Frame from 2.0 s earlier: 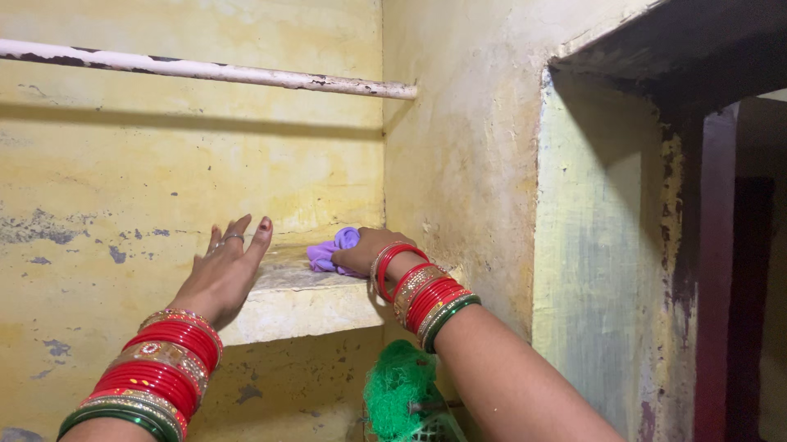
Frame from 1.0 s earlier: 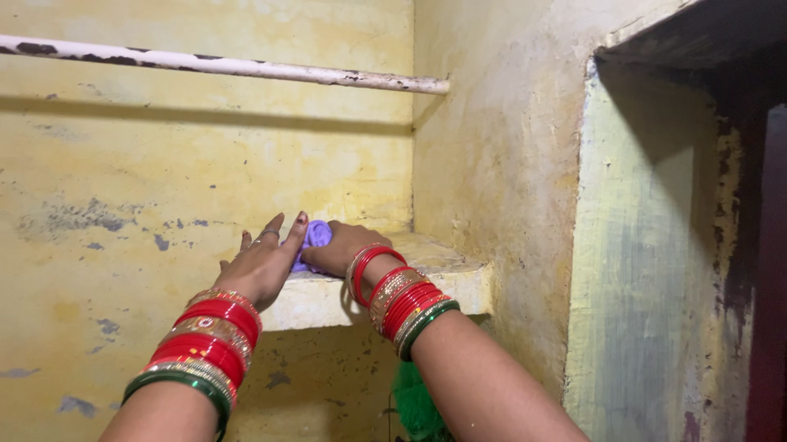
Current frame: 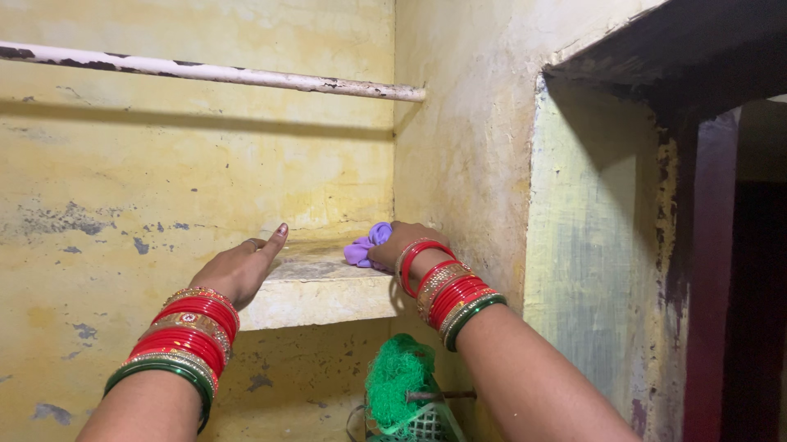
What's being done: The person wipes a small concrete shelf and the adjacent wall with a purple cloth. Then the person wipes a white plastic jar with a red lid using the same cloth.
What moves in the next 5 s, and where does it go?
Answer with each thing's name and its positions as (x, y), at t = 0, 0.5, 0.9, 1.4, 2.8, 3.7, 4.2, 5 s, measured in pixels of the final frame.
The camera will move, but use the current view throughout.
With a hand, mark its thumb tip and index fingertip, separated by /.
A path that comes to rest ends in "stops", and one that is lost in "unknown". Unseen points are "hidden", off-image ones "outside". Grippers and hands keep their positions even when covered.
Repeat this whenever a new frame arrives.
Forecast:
purple cloth: (368, 246) (370, 259) (375, 229) (374, 245) (269, 242) (272, 241) stops
left hand: (281, 232)/(262, 248) (284, 233)/(263, 250) (282, 237)/(262, 250) (283, 231)/(264, 247) (270, 220)/(254, 241) (268, 226)/(251, 245) (264, 238)/(252, 235) (265, 236)/(259, 248)
right hand: (369, 256)/(392, 238) (365, 265)/(409, 255) (371, 246)/(392, 230) (362, 258)/(394, 250) (258, 265)/(287, 268) (262, 264)/(275, 232) (269, 265)/(287, 257) (262, 268)/(283, 255)

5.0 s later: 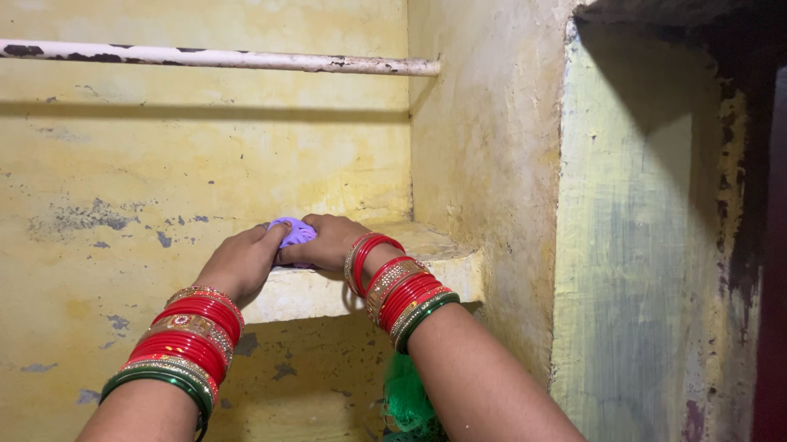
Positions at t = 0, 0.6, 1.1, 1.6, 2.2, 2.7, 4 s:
purple cloth: (294, 235) (285, 234) (287, 233) (296, 236) (292, 241) (311, 223) (408, 226)
left hand: (281, 226)/(277, 237) (278, 221)/(264, 244) (271, 217)/(262, 253) (280, 224)/(269, 260) (275, 225)/(268, 259) (296, 206)/(289, 243) (292, 222)/(285, 237)
right hand: (279, 259)/(302, 244) (277, 259)/(296, 245) (280, 261)/(294, 246) (284, 267)/(300, 257) (277, 271)/(302, 248) (314, 249)/(318, 212) (409, 240)/(439, 225)

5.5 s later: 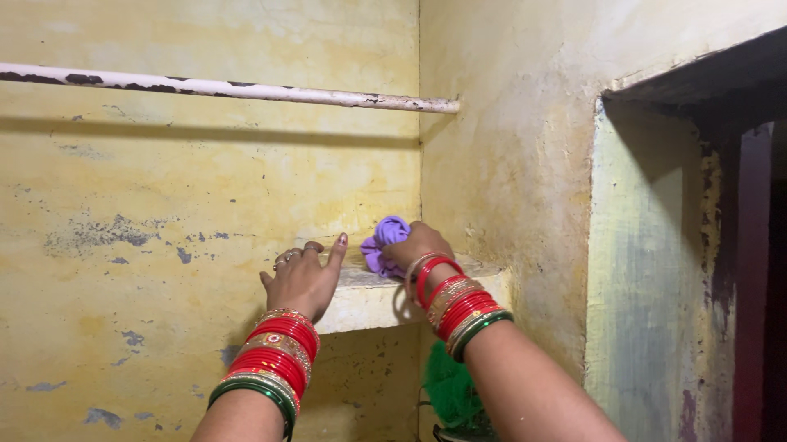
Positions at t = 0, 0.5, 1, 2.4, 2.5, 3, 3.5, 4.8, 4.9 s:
purple cloth: (385, 244) (341, 244) (325, 247) (319, 250) (321, 251) (322, 251) (324, 253) (370, 248) (370, 248)
left hand: (341, 242)/(314, 248) (323, 239)/(306, 241) (310, 254)/(296, 256) (311, 268)/(301, 255) (309, 268)/(299, 258) (301, 269)/(292, 265) (295, 268)/(288, 264) (359, 223)/(339, 239) (360, 225)/(340, 241)
right hand: (383, 255)/(405, 244) (326, 250)/(359, 251) (317, 263)/(347, 256) (318, 272)/(341, 253) (319, 276)/(334, 248) (325, 273)/(338, 239) (323, 263)/(333, 238) (360, 274)/(370, 253) (360, 275)/(372, 254)

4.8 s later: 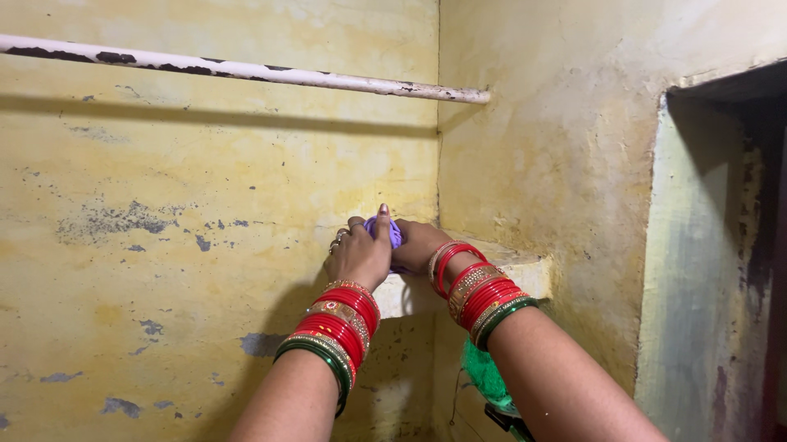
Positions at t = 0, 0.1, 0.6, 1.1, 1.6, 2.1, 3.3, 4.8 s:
purple cloth: (389, 236) (388, 236) (385, 235) (384, 234) (398, 226) (396, 238) (383, 232) (372, 247)
left hand: (383, 210)/(358, 227) (383, 212)/(359, 229) (380, 214)/(357, 235) (372, 208)/(349, 228) (372, 207)/(347, 223) (374, 212)/(348, 227) (370, 204)/(349, 218) (366, 244)/(355, 257)
right hand: (381, 260)/(387, 241) (380, 261)/(389, 242) (377, 250)/(383, 244) (375, 260)/(382, 249) (406, 241)/(411, 221) (400, 256)/(413, 242) (370, 252)/(387, 241) (379, 258)/(387, 248)

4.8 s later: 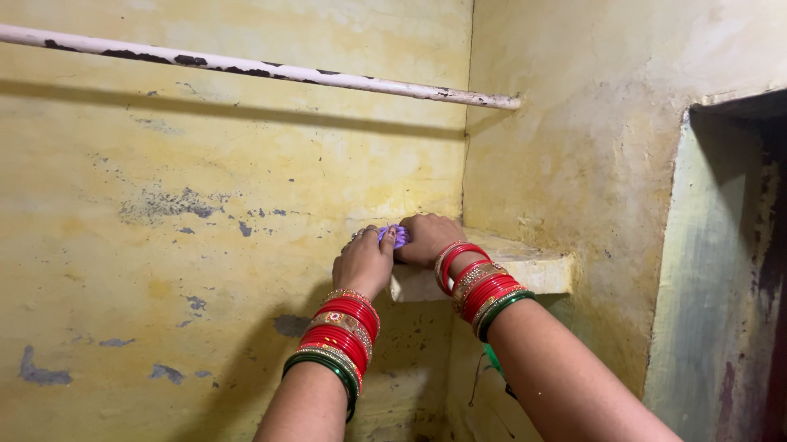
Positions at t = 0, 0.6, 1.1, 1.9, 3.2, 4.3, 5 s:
purple cloth: (393, 238) (343, 260) (240, 288) (173, 324) outside outside outside
left hand: (389, 235)/(378, 247) (330, 228)/(318, 231) (198, 287)/(184, 290) (131, 290)/(174, 289) (102, 408)/(135, 411) outside outside
right hand: (400, 249)/(407, 240) (333, 250)/(345, 243) (235, 282)/(262, 254) (172, 289)/(189, 266) (140, 436)/(137, 396) outside outside

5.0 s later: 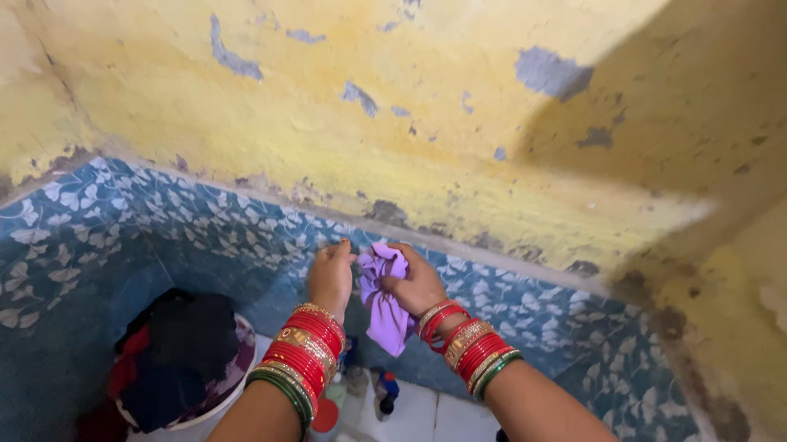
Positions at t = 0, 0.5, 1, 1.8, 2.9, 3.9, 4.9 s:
purple cloth: (385, 296) (371, 327) (358, 348) (380, 363) (380, 356) (373, 339) (377, 352)
left hand: (344, 243)/(346, 253) (332, 291)/(333, 298) (329, 309)/(332, 309) (347, 318)/(349, 318) (359, 332)/(358, 334) (364, 323)/(368, 314) (360, 363)/(363, 346)
right hand: (383, 281)/(386, 248) (370, 317)/(372, 289) (356, 338)/(360, 315) (381, 354)/(383, 331) (384, 349)/(389, 327) (367, 332)/(366, 326) (374, 354)/(382, 344)

